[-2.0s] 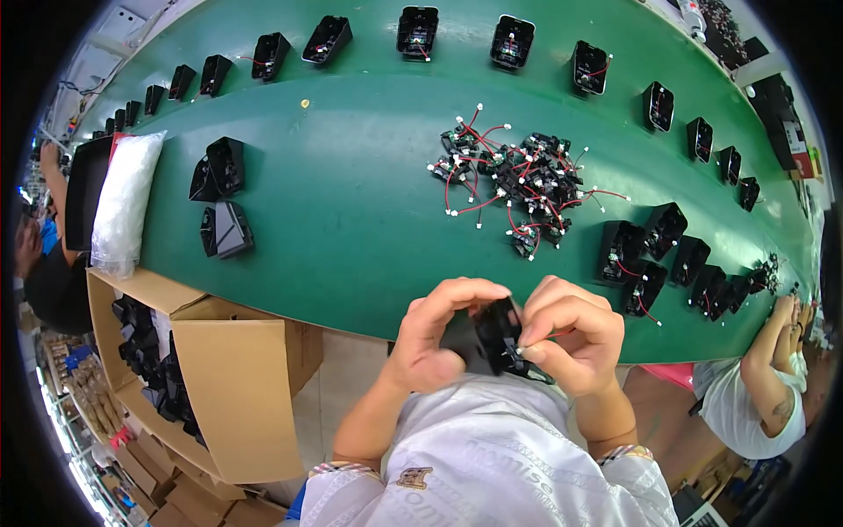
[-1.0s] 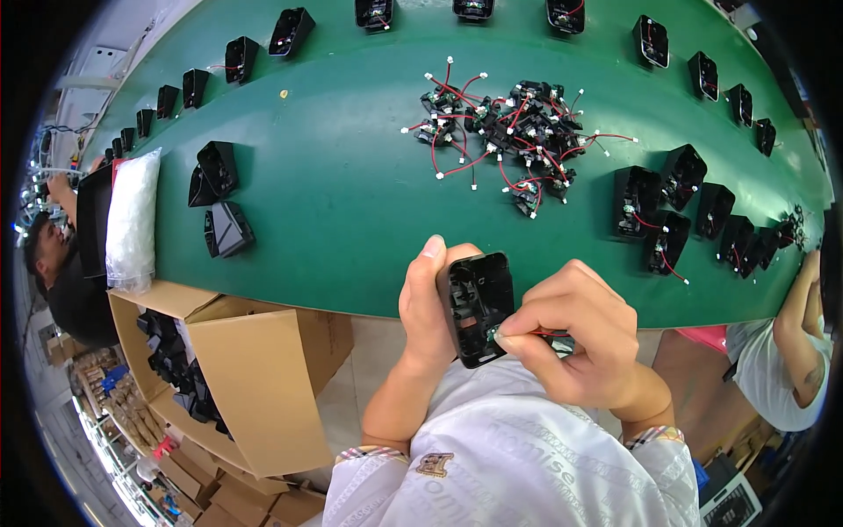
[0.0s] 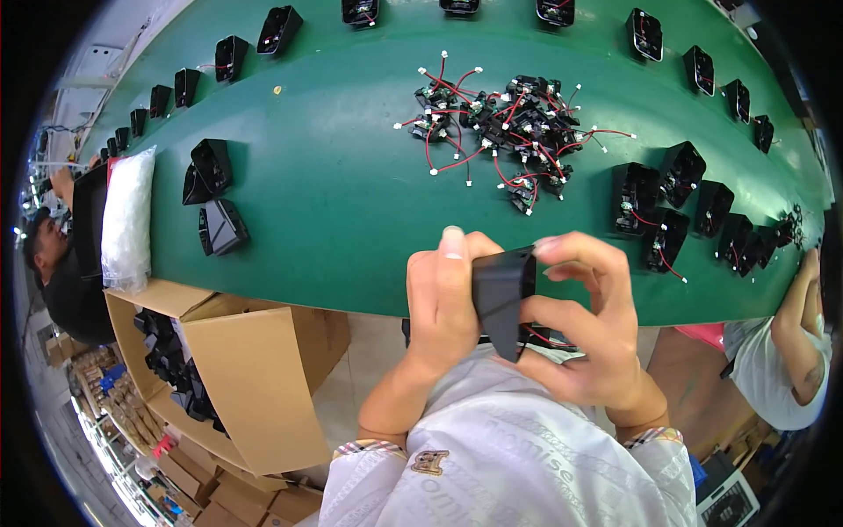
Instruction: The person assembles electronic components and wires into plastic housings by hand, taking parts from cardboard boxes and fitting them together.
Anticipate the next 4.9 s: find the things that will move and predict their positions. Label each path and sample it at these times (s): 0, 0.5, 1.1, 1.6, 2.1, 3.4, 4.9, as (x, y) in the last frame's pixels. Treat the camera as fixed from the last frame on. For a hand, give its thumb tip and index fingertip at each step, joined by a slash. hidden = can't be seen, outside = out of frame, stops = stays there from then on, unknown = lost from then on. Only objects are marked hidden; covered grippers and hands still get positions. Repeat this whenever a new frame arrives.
black plastic housing: (503, 300) (573, 293) (702, 296) (703, 277) stops
black plastic housing: (227, 225) (227, 225) (227, 225) (268, 230) (351, 248) (338, 252) (461, 320)
black housing with silver rim: (207, 231) (207, 231) (207, 231) (247, 204) (374, 199) stops
small circuit board with red wire: hidden hidden hidden hidden (549, 183) (545, 243) (491, 293)
left hand: (450, 229)/(500, 275) (409, 268)/(424, 275) (212, 239)/(193, 237) (274, 239)/(261, 249) (404, 273)/(318, 203) (328, 273)/(314, 229) (506, 398)/(441, 284)
right hand: (510, 348)/(521, 309) (620, 336)/(545, 284) (679, 323)/(701, 309) (690, 328)/(713, 308) (515, 203)/(551, 187) (547, 257)/(555, 244) (512, 298)/(523, 278)

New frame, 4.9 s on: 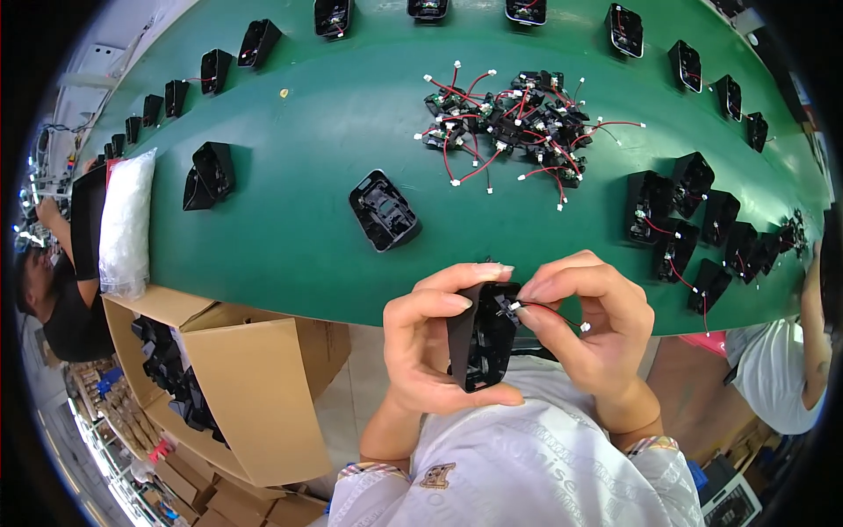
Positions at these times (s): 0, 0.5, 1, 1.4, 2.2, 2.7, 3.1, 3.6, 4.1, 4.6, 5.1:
black plastic housing: (482, 335) (488, 327) (471, 329) (528, 343) (638, 282) (643, 267) stops
black housing with silver rim: (383, 209) (383, 209) (383, 209) (383, 209) (383, 209) (394, 223) (373, 238) (494, 310) (513, 319) (484, 359) (496, 338)
small circuit board with red wire: (510, 306) (493, 352) (505, 356) hidden hidden (633, 276) stops
small circuit board with red wire: (495, 268) (495, 268) (495, 268) (495, 268) (495, 268) (495, 268) (482, 263) (545, 322) (529, 342) (503, 379) (501, 356)
left hand: (522, 411)/(460, 298) (522, 411)/(445, 278) (524, 409)/(480, 284) (570, 402)/(529, 286) (411, 259)/(332, 210) (422, 246)/(388, 190) (395, 264)/(372, 205) (509, 350)/(477, 266) (524, 369)/(503, 266) (403, 292)/(519, 315) (456, 248)/(512, 324)
right hand: (528, 310)/(541, 291) (504, 350)/(523, 360) (506, 384)/(524, 337) (560, 381)/(546, 305) (616, 317)/(626, 286) (621, 328)/(641, 283) (492, 290)/(476, 268) (550, 333)/(557, 320) (536, 347)/(547, 334) (510, 384)/(515, 367) (514, 364)/(514, 356)

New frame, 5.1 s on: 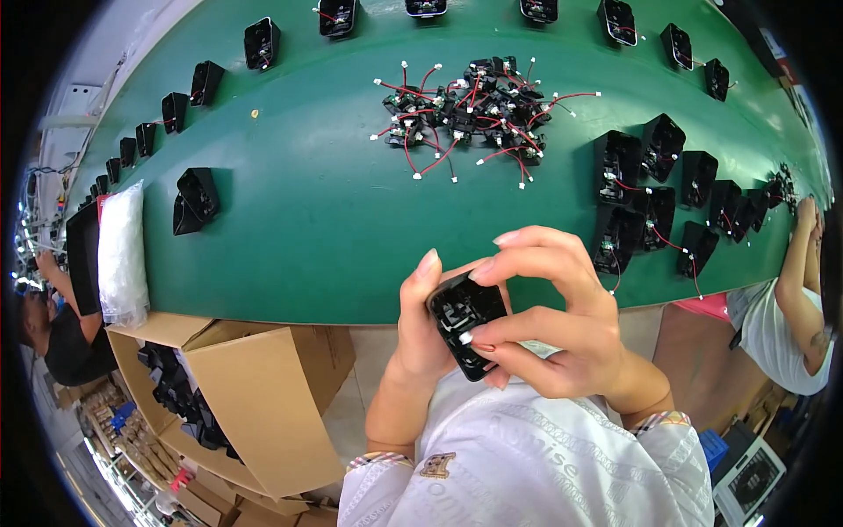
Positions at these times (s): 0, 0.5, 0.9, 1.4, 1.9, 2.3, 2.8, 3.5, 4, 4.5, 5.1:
black housing with silver rim: (470, 323) (530, 293) (519, 271) (510, 261) (537, 278) (780, 258) (724, 263) (734, 83) (748, 83) stops
black plastic housing: (740, 217) (740, 217) (740, 217) (740, 217) (740, 217) (740, 217) (740, 217) (740, 217) (740, 217) (742, 210) (761, 108)
left hand: (421, 241)/(488, 309) (478, 293)/(533, 267) (493, 276)/(525, 298) (483, 250)/(518, 278) (480, 270)/(521, 302) (187, 234)/(171, 228) (200, 219)/(165, 223) (202, 225)/(165, 235) (192, 237)/(161, 249) (194, 239)/(170, 248) (197, 238)/(175, 248)
right hand: (495, 348)/(490, 339) (544, 376)/(540, 322) (588, 311)/(528, 296) (539, 325)/(516, 268) (571, 362)/(543, 304) (749, 287)/(767, 277) (697, 292)/(717, 276) (721, 102)/(727, 59) (748, 194)/(761, 192) (718, 219)/(738, 205) (743, 109)/(762, 107)

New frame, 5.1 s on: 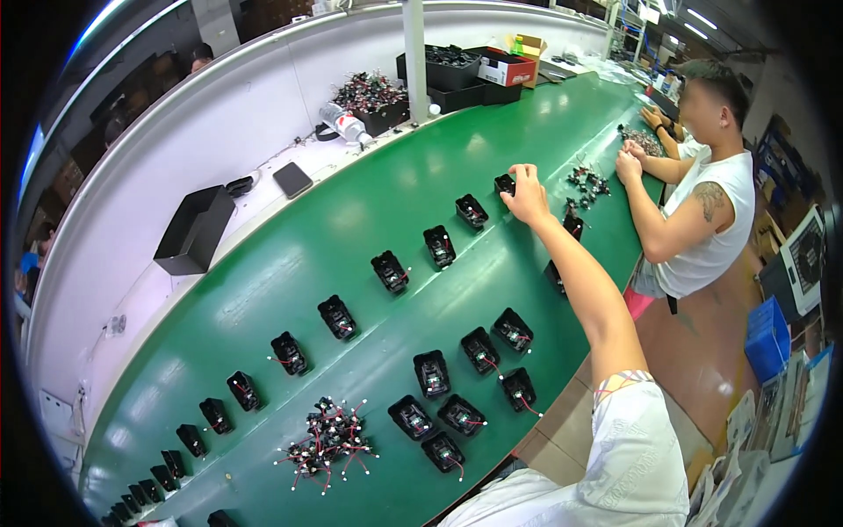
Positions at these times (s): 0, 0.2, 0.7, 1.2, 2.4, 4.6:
black plastic housing: (557, 275) (557, 275) (556, 270) (522, 163) stops
black plastic housing: (573, 225) (573, 225) (573, 225) (573, 225) (550, 160) (550, 151)
right hand: (504, 193)/(513, 168) (510, 195)/(520, 174) (553, 284)/(566, 247) (522, 175)/(526, 143) (550, 178)/(551, 150) (547, 142)/(557, 130)

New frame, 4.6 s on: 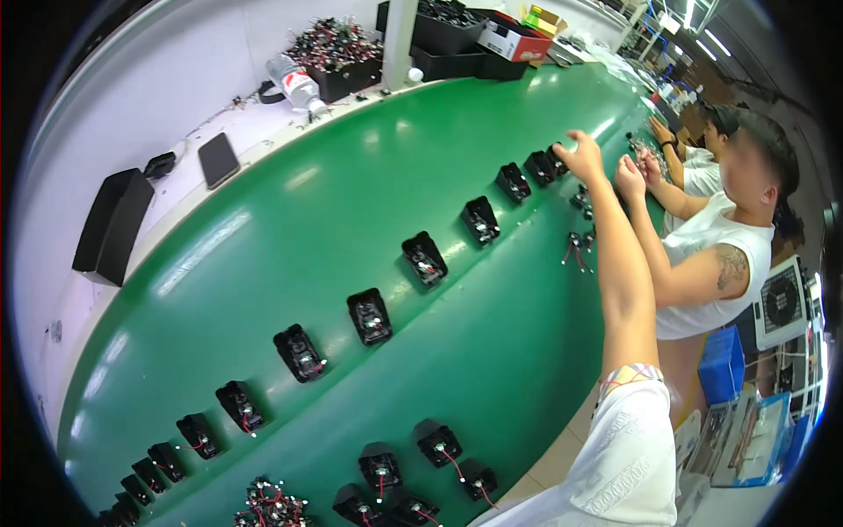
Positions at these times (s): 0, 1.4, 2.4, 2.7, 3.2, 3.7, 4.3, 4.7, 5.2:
bunch of small wired circuit boards: (582, 202) (566, 191) (592, 227) (583, 233) (564, 226) (568, 255) (269, 505) (281, 478) hidden
right hand: (555, 145)/(569, 132) (568, 178)/(586, 166) (583, 228)/(592, 212) (582, 236)/(589, 228) (552, 222)/(554, 220) (589, 227)/(567, 228) outside (323, 519)/(251, 508) outside/(250, 514)

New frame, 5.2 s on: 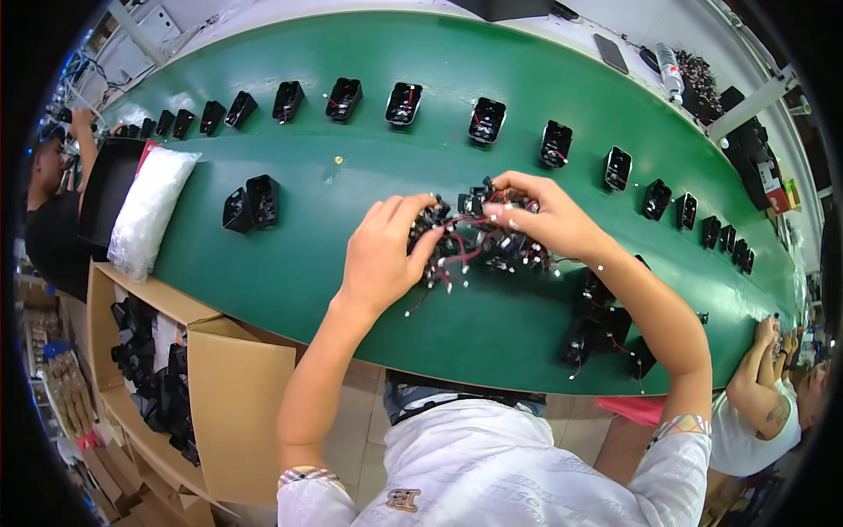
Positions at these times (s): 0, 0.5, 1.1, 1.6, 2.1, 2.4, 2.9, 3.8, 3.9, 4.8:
small circuit board with red wire: (703, 318) (703, 318) (703, 318) (706, 327) (484, 335) (481, 392) (471, 358) (520, 357) (520, 357) (487, 365)
black plastic housing: (262, 202) (262, 202) (262, 202) (262, 202) (262, 202) (262, 202) (262, 202) (272, 207) (283, 210) (473, 335)
left hand: (432, 229)/(430, 199) (418, 249)/(419, 209) (457, 255)/(437, 171) (433, 280)/(415, 237) (344, 319)/(327, 286) (298, 320)/(282, 292) (368, 263)/(354, 233) (289, 214)/(251, 197) (296, 218)/(261, 196) (466, 340)/(459, 276)
right hand: (489, 220)/(487, 208) (527, 276)/(502, 232) (718, 345)/(731, 326) (703, 324)/(704, 318) (492, 339)/(494, 312) (474, 388)/(471, 377) (480, 361)/(484, 355) (494, 354)/(501, 347) (497, 356)/(501, 352) (493, 364)/(512, 360)

